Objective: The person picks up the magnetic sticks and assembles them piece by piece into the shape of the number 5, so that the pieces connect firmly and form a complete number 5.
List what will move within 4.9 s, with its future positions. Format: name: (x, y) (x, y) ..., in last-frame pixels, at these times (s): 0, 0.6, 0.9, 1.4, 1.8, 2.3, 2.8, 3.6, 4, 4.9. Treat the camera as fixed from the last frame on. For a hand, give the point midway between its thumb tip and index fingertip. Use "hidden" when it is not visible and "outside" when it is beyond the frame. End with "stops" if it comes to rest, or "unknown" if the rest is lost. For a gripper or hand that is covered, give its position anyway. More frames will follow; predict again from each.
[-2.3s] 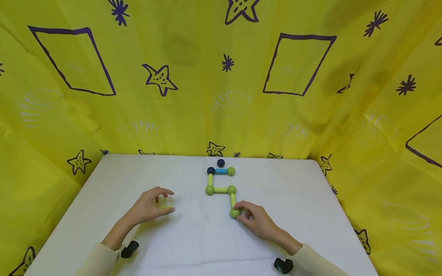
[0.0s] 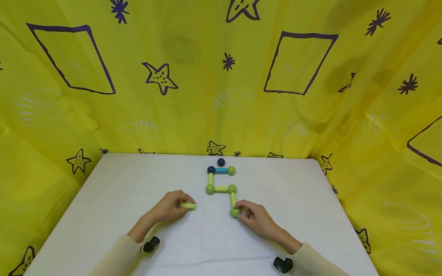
light green magnetic stick: (187, 205) (207, 204) (215, 207) (219, 208) (221, 209) stops
left hand: (193, 207) (213, 207) (221, 209) (225, 209) (228, 211) (229, 212) (228, 205) (226, 168) (226, 158) (226, 162)

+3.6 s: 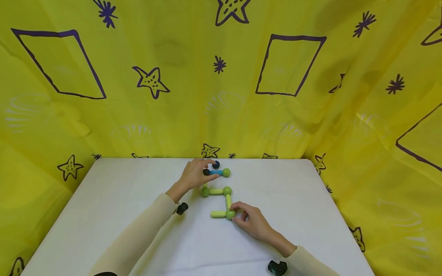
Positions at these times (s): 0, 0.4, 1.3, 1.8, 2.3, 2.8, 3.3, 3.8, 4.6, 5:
dark blue magnetic ball: (215, 164) (215, 164) (215, 164) (213, 159) (206, 164) (200, 185) (197, 205) stops
left hand: (220, 170) (220, 160) (221, 164) (218, 160) (211, 166) (205, 186) (202, 206) stops

